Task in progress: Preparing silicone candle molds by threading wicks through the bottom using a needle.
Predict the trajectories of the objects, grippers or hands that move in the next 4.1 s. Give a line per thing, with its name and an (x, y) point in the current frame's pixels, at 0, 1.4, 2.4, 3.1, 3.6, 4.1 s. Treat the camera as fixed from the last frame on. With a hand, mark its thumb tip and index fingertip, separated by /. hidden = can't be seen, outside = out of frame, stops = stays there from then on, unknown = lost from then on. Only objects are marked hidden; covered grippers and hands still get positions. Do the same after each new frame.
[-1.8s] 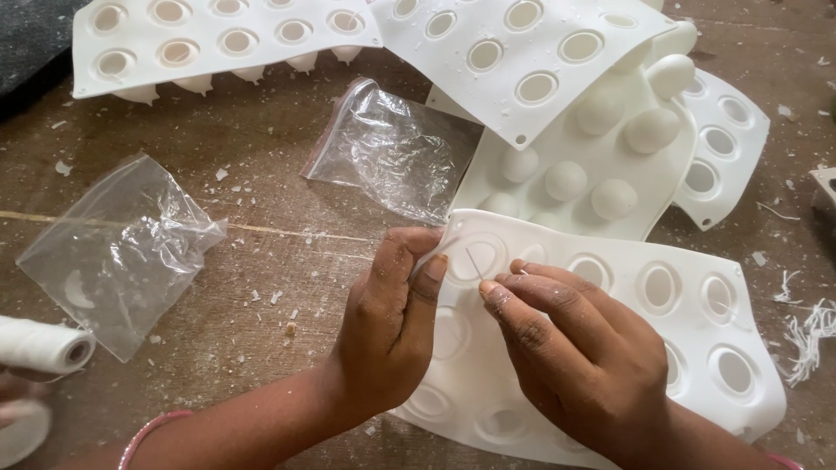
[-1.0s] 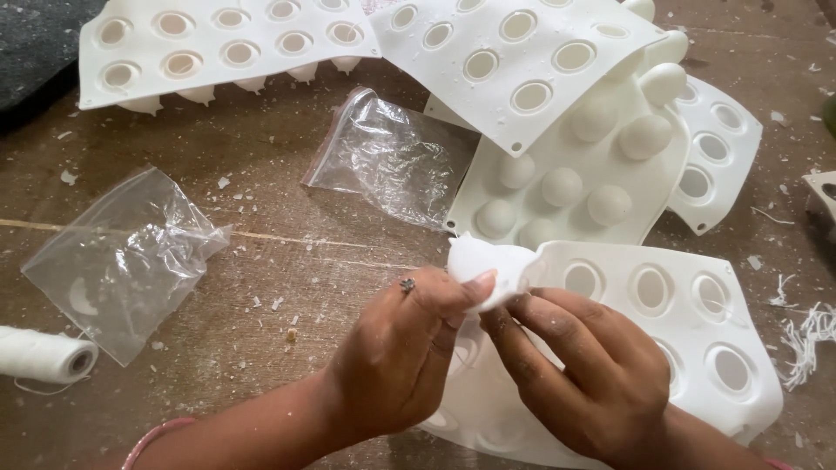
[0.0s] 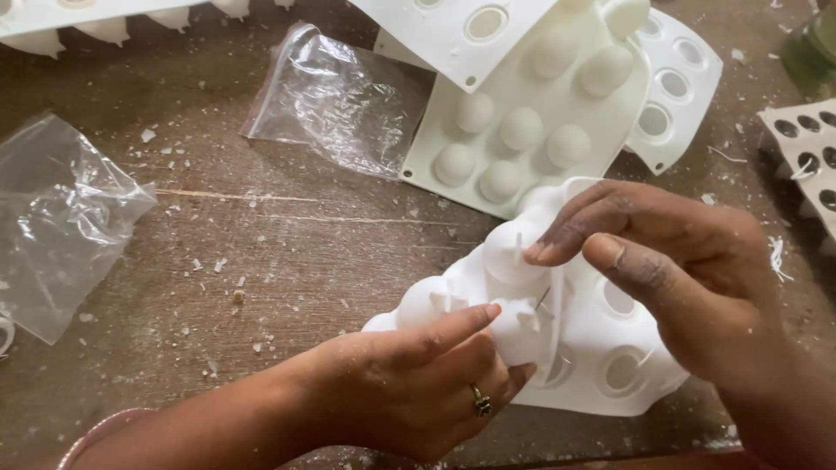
white 15-cavity silicone mold: (562, 313) (567, 313) (582, 308) (540, 299) (560, 322) (587, 311)
long metal needle: (542, 299) (551, 277) (704, 219) (644, 169) hidden hidden
short white wick: hidden (520, 294) (556, 308) (469, 221) (412, 165) (438, 215)
left hand: (488, 390)/(518, 356) (504, 336)/(506, 292) (501, 348)/(505, 308) (374, 177)/(411, 214) (415, 217)/(453, 224) (492, 306)/(465, 248)
right hand: (600, 242)/(559, 245) (592, 260)/(579, 251) (831, 161)/(806, 160) (663, 163)/(648, 140) (491, 276)/(477, 242) (493, 286)/(493, 243)

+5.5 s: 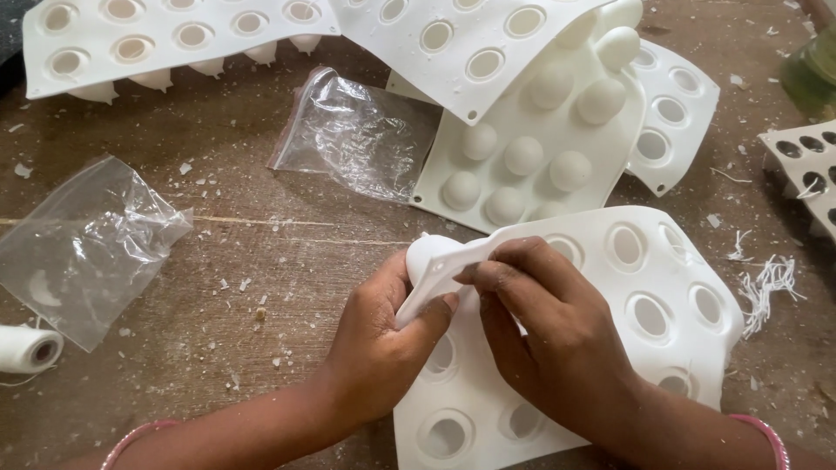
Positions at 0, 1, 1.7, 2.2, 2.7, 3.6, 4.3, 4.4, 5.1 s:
white 15-cavity silicone mold: (575, 342) (576, 339) (581, 343) (572, 350) (551, 348) (539, 345) (530, 329) (539, 325) (452, 284)
long metal needle: hidden hidden (464, 270) (517, 315) hidden hidden (516, 301) (517, 319) (590, 232)
left hand: (452, 297)/(458, 272) (439, 273)/(435, 253) (441, 303)/(434, 264) (456, 321)/(451, 269) (475, 337)/(484, 296) (476, 343)/(483, 303) (441, 282)/(418, 218) (421, 259)/(408, 219) (342, 179)/(324, 140)
right hand: (483, 294)/(471, 270) (470, 291)/(450, 258) (473, 288)/(473, 269) (473, 295)/(497, 275) (488, 311)/(510, 286) (497, 326)/(500, 301) (508, 283)/(518, 258) (527, 273)/(530, 254) (675, 160)/(645, 130)

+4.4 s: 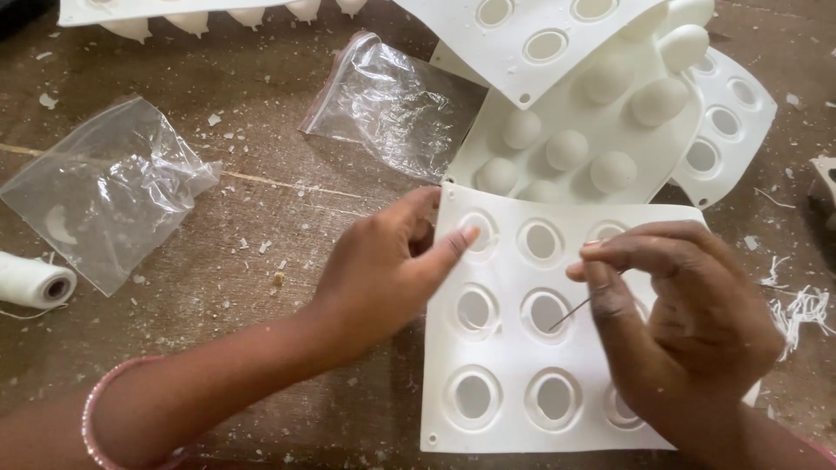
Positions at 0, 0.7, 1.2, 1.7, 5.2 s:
white 15-cavity silicone mold: (607, 317) (488, 266) stops
long metal needle: (575, 311) (654, 235) (542, 274) (534, 248) hidden
bundle of white wicks: (799, 315) (799, 315) (799, 315) (799, 315) (798, 344)
left hand: (471, 240)/(458, 200) (402, 149)/(393, 105) (511, 301)/(507, 262) (499, 279)/(501, 255) (440, 268)/(439, 237)
right hand: (591, 266)/(599, 247) (760, 172)/(738, 135) (567, 270)/(556, 220) (564, 254)/(550, 214) outside/(835, 326)

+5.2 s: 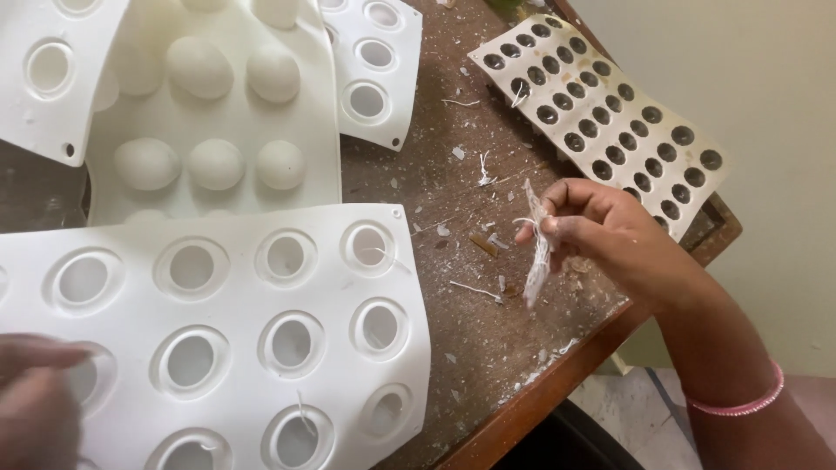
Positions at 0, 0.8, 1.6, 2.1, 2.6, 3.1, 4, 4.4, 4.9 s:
long metal needle: hidden (449, 213) (437, 215) (434, 213) (436, 210) (330, 278) outside outside (20, 455)
bundle of white wicks: (538, 245) (536, 257) (540, 208) stops
short white wick: hidden (521, 234) (497, 238) (500, 227) (490, 225) (494, 239) (138, 424) (96, 457) (122, 451)
short white wick: hidden hidden (496, 245) (499, 225) (487, 219) stops
left hand: (123, 391)/(120, 342) (499, 234)/(483, 253) (479, 220)/(475, 242) (467, 223)/(469, 239) (462, 229)/(465, 238) (465, 209)/(479, 241) outside/(92, 453) outside/(114, 440) outside/(125, 444)
right hand: (545, 227)/(544, 228) (562, 230)/(561, 208) (522, 239)/(519, 238) (542, 232)/(531, 229) (520, 226)/(519, 189) (524, 245)/(523, 236) (173, 425)/(147, 409) outside/(96, 436) (164, 461)/(134, 409)

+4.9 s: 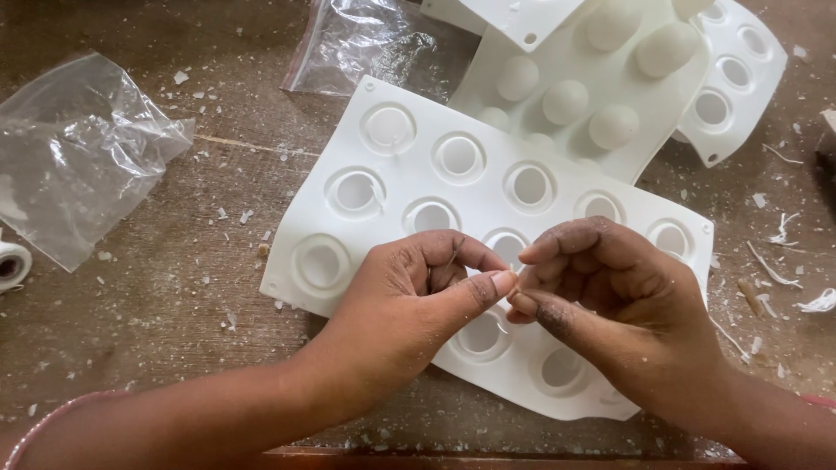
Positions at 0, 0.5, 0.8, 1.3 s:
short white wick: (515, 282) (517, 284) (515, 276) (529, 265)
right hand: (536, 304)/(529, 259) (533, 314)/(524, 281) (545, 296)/(536, 275) (559, 281)/(541, 270)

